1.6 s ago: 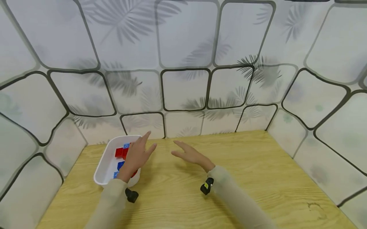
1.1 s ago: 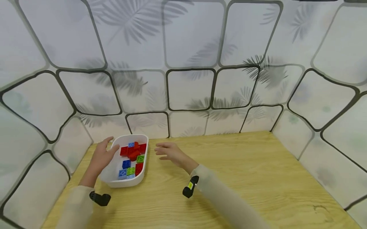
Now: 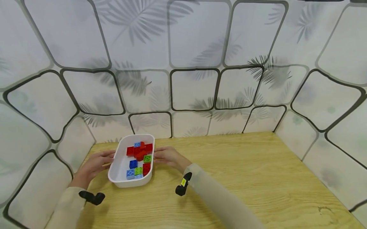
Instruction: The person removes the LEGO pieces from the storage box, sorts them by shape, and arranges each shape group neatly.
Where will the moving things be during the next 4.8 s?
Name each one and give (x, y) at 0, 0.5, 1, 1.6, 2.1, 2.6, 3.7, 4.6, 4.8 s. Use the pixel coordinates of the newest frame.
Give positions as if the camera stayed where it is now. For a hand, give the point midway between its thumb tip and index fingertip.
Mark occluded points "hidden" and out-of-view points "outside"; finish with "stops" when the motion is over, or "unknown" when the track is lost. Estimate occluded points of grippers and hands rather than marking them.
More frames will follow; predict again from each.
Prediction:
white plastic storage box: (132, 160) (151, 158) (168, 157) (174, 155) stops
dark blue square LEGO brick: (134, 164) (151, 162) (166, 160) (172, 159) (172, 158) (172, 158) (172, 158) (169, 154) (170, 151)
light blue square LEGO brick: (130, 174) (150, 171) (166, 169) (172, 167) stops
green square LEGO brick: (138, 171) (157, 168) (173, 166) (179, 165) stops
light blue square LEGO brick: (138, 177) (159, 174) (174, 172) (181, 170) stops
left hand: (115, 155) (134, 154) (150, 151) (157, 149) stops
right hand: (154, 152) (170, 150) (185, 148) (192, 147) (191, 145) (175, 145) (170, 158) (168, 154) (169, 151)

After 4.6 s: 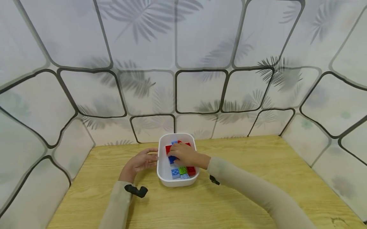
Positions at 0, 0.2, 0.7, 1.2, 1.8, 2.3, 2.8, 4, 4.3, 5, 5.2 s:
dark blue square LEGO brick: (173, 159) (174, 155) (190, 140) (203, 137) (208, 143) (206, 146) stops
right hand: (171, 159) (173, 155) (189, 141) (202, 137) (207, 144) (205, 146) (204, 146) (200, 142) (190, 143) (173, 163) (171, 169)

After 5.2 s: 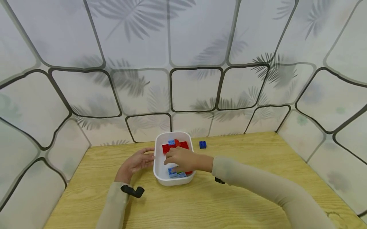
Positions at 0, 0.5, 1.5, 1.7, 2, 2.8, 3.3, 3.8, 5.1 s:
light blue square LEGO brick: (172, 172) (172, 171) (170, 169) (170, 169) (170, 167) (186, 149) (212, 142) (213, 146) (212, 146)
right hand: (168, 168) (167, 172) (166, 172) (166, 173) (167, 169) (184, 150) (210, 142) (211, 145) (212, 146)

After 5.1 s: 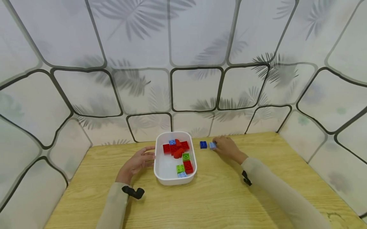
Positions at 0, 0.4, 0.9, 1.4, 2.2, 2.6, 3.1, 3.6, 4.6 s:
right hand: (213, 146) (211, 145) (211, 144) (211, 144) (199, 139) (186, 152) (180, 163) (177, 168) (177, 167)

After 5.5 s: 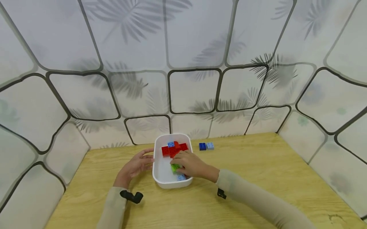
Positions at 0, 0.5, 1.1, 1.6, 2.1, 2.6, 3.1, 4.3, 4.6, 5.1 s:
green square LEGO brick: (175, 168) (175, 165) (181, 156) (198, 147) (214, 142) (219, 142) (220, 144) (218, 146) stops
right hand: (173, 167) (174, 165) (180, 157) (196, 148) (212, 143) (217, 143) (218, 144) stops

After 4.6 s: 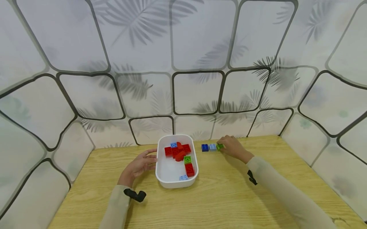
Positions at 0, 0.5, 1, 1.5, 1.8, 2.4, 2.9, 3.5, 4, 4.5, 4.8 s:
light blue square LEGO brick: (183, 177) (183, 177) (183, 177) (183, 177) (183, 177) (183, 177) (181, 176) (178, 174) (178, 174) (176, 170) (176, 168)
right hand: (218, 147) (218, 147) (214, 145) (195, 150) (187, 161) (183, 174) (180, 174) (177, 173) (177, 174) (175, 171) (175, 168)

